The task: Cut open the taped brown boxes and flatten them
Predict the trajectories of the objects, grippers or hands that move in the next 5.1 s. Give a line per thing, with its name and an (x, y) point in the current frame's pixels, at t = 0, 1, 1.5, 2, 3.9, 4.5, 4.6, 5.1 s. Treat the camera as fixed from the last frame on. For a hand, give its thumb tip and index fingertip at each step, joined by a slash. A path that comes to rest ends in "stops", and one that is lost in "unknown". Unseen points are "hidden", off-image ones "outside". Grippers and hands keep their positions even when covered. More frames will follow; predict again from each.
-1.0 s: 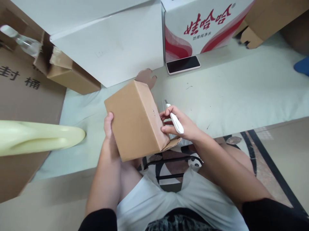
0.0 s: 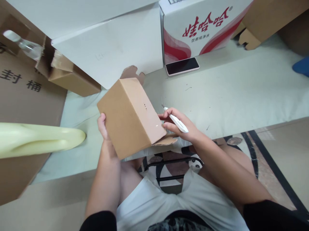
brown cardboard box: (131, 117) (133, 119) (139, 123) (141, 124) (141, 125) (138, 126) (139, 126) (143, 125)
white utility knife: (176, 121) (177, 120) (175, 120) (170, 121) (171, 123) (165, 124) (168, 121) (174, 118)
right hand: (161, 127)/(166, 120) (163, 122)/(166, 118) (163, 122)/(166, 119) (158, 125)/(162, 121) (155, 127)/(160, 122) (152, 125)/(157, 122) (155, 122)/(161, 120) (161, 114)/(166, 116)

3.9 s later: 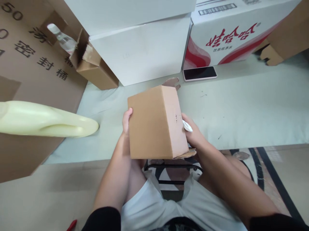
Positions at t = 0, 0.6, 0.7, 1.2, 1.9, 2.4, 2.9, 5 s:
brown cardboard box: (157, 123) (152, 123) (153, 124) (157, 123) (157, 124) (158, 124) (158, 126) (155, 113)
white utility knife: (186, 126) (181, 125) (183, 123) (189, 121) (187, 122) (187, 122) (186, 125) (187, 117)
right hand: (171, 127)/(175, 123) (168, 124)/(172, 122) (171, 122)/(176, 121) (177, 115)/(181, 118) (174, 120)/(178, 120) (174, 120)/(177, 120) (172, 123)/(173, 121) (175, 122)/(179, 113)

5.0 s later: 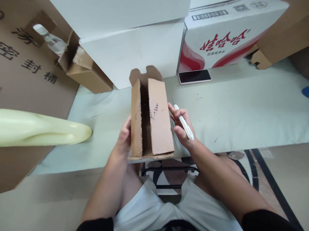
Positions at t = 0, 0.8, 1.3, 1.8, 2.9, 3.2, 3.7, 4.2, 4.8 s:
brown cardboard box: (151, 118) (148, 109) (150, 108) (152, 108) (153, 108) (154, 108) (160, 114) (155, 119) (162, 120)
white utility knife: (183, 123) (183, 117) (181, 118) (182, 118) (190, 114) (192, 113) (194, 112) (197, 111) (193, 110)
right hand: (171, 128)/(175, 117) (171, 117)/(179, 113) (168, 121)/(177, 114) (170, 119)/(178, 114) (178, 113)/(184, 111) (180, 111)/(186, 111) (182, 109)/(186, 111) (187, 107)/(190, 109) (179, 110)/(189, 108)

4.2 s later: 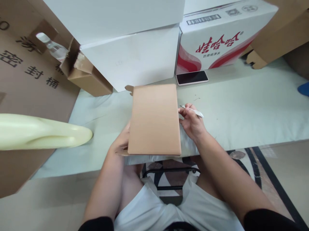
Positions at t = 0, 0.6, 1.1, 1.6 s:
brown cardboard box: (154, 120) (161, 121) (164, 123) (163, 121)
left hand: (146, 133)/(142, 124) (150, 134)/(146, 124) (146, 135)/(144, 125) (144, 126)/(136, 108)
right hand: (184, 108)/(187, 110) (176, 111)/(187, 109) (181, 111)/(190, 107) (181, 108)/(192, 107)

